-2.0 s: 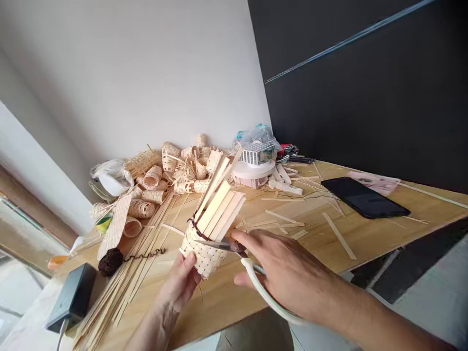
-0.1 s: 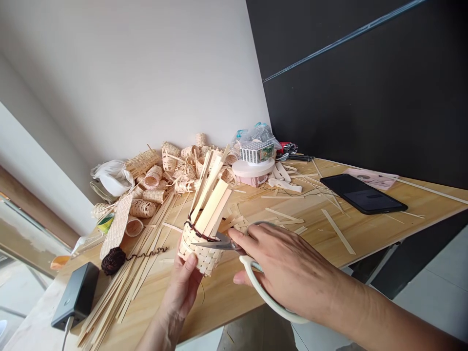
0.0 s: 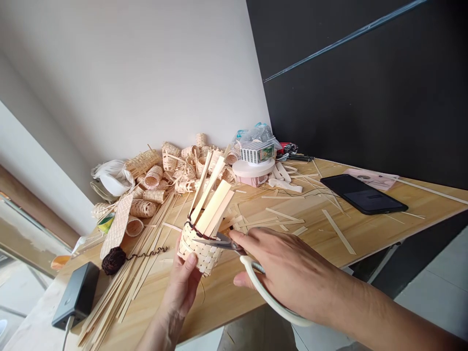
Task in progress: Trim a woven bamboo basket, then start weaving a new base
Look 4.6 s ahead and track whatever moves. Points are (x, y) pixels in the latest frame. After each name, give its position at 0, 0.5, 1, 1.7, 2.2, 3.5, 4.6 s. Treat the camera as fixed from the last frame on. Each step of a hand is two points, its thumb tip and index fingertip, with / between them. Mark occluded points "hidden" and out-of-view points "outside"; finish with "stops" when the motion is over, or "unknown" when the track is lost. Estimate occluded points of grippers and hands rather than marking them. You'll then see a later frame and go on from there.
left hand: (194, 251)/(189, 228) (198, 252)/(191, 230) (198, 253)/(190, 229) (201, 257)/(189, 230) (203, 259)/(187, 233) (194, 256)/(180, 229) (190, 251)/(183, 231)
right hand: (238, 273)/(232, 248) (236, 268)/(235, 250) (241, 264)/(236, 250) (235, 277)/(232, 253) (240, 269)/(238, 257) (235, 268)/(236, 251) (238, 271)/(243, 259)

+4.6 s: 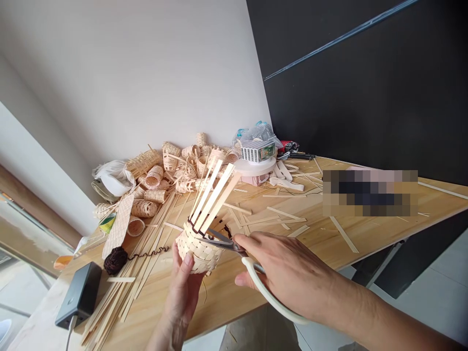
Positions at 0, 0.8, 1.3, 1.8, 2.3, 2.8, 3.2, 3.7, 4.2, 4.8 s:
small woven bamboo basket with dark brown rim: (200, 248) (204, 248) (204, 248) (201, 250) (204, 250) (208, 249) (209, 250) (212, 249) stops
white-handled scissors: (247, 260) (245, 261) (248, 262) (252, 263) (250, 262) (252, 265) (253, 265) (255, 265) (258, 266) (260, 267)
left hand: (191, 251)/(183, 230) (202, 259)/(187, 234) (204, 261)/(185, 233) (192, 255)/(185, 230) unknown
right hand: (239, 270)/(244, 258) (238, 272)/(235, 257) (241, 274)/(248, 267) (243, 275)/(244, 260) (241, 274)/(243, 257) (246, 276)/(250, 267) (247, 273)/(243, 258) (248, 276)/(242, 253) (253, 273)/(253, 261) (255, 267)/(260, 265)

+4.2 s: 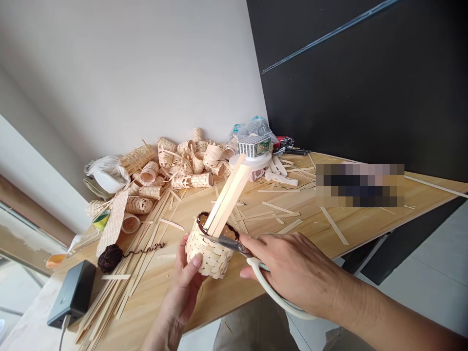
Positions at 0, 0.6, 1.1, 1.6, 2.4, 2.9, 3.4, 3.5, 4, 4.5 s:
small woven bamboo basket with dark brown rim: (211, 247) (210, 245) (206, 244) (207, 243) (204, 239) (188, 232) (185, 228) (189, 230) (198, 234) (198, 235)
white-handled scissors: (252, 260) (255, 261) (254, 259) (256, 259) (251, 253) (261, 238) (244, 245) (239, 243) (235, 248) (234, 248)
left hand: (199, 253)/(194, 233) (201, 251)/(194, 235) (200, 249)/(188, 232) (202, 251)/(190, 233) (207, 252)/(186, 231) (193, 246)/(170, 227) (184, 239)/(165, 223) (189, 241)/(170, 224) (198, 247)/(178, 226) (196, 247)/(178, 229)
right hand: (248, 267)/(248, 255) (250, 261)/(254, 259) (247, 262)/(249, 254) (248, 263)/(255, 257) (242, 263)/(245, 249) (251, 244)/(256, 239) (238, 250)/(243, 246) (231, 252)/(236, 247) (224, 255)/(233, 248) (225, 255)/(234, 251)

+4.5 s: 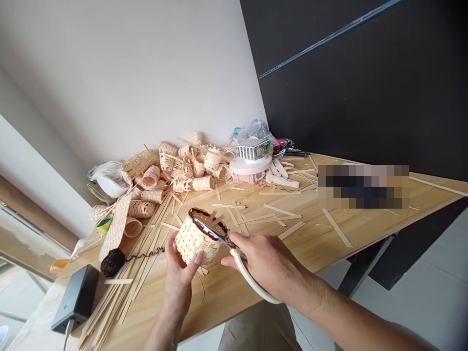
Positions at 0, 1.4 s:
small woven bamboo basket with dark brown rim: (200, 239) (202, 196)
white-handled scissors: (235, 252) (239, 187)
left hand: (198, 250)/(180, 232) (185, 192)/(196, 188)
right hand: (226, 258)/(235, 254) (226, 183)/(224, 183)

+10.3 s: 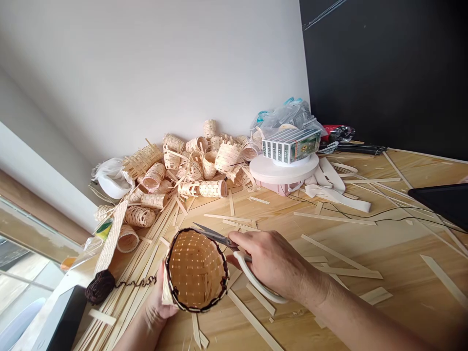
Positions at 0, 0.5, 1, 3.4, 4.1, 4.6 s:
small woven bamboo basket with dark brown rim: hidden (197, 256) (201, 257) (190, 267) (185, 263) (188, 267)
white-handled scissors: (238, 255) (242, 247) (240, 247) (240, 254) (240, 252) (239, 249)
right hand: (232, 252)/(233, 251) (235, 247)/(235, 243) (233, 246)/(234, 240) (229, 258)/(236, 252) (230, 257)/(234, 249) (227, 252)/(234, 248)

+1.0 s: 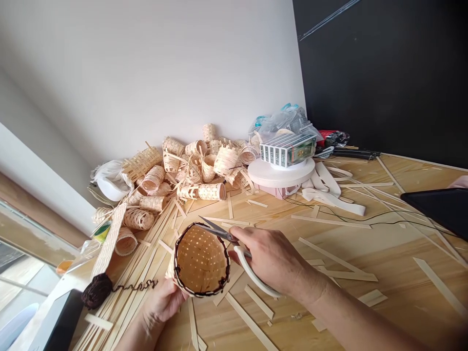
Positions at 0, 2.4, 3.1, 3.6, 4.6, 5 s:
small woven bamboo basket with dark brown rim: (200, 260) (188, 271) (183, 266) (187, 270) (202, 256) (178, 251)
white-handled scissors: (238, 250) (238, 256) (238, 255) (237, 252) (238, 234) (243, 242)
left hand: (174, 283)/(187, 252) (171, 269)/(192, 273) (175, 265)/(191, 289) (179, 265)/(195, 286) (183, 306)/(179, 234) (154, 256)/(189, 244)
right hand: (231, 249)/(232, 243) (227, 261)/(234, 255) (228, 260)/(232, 252) (225, 255)/(232, 251) (234, 239)/(228, 239) (222, 248)/(226, 239)

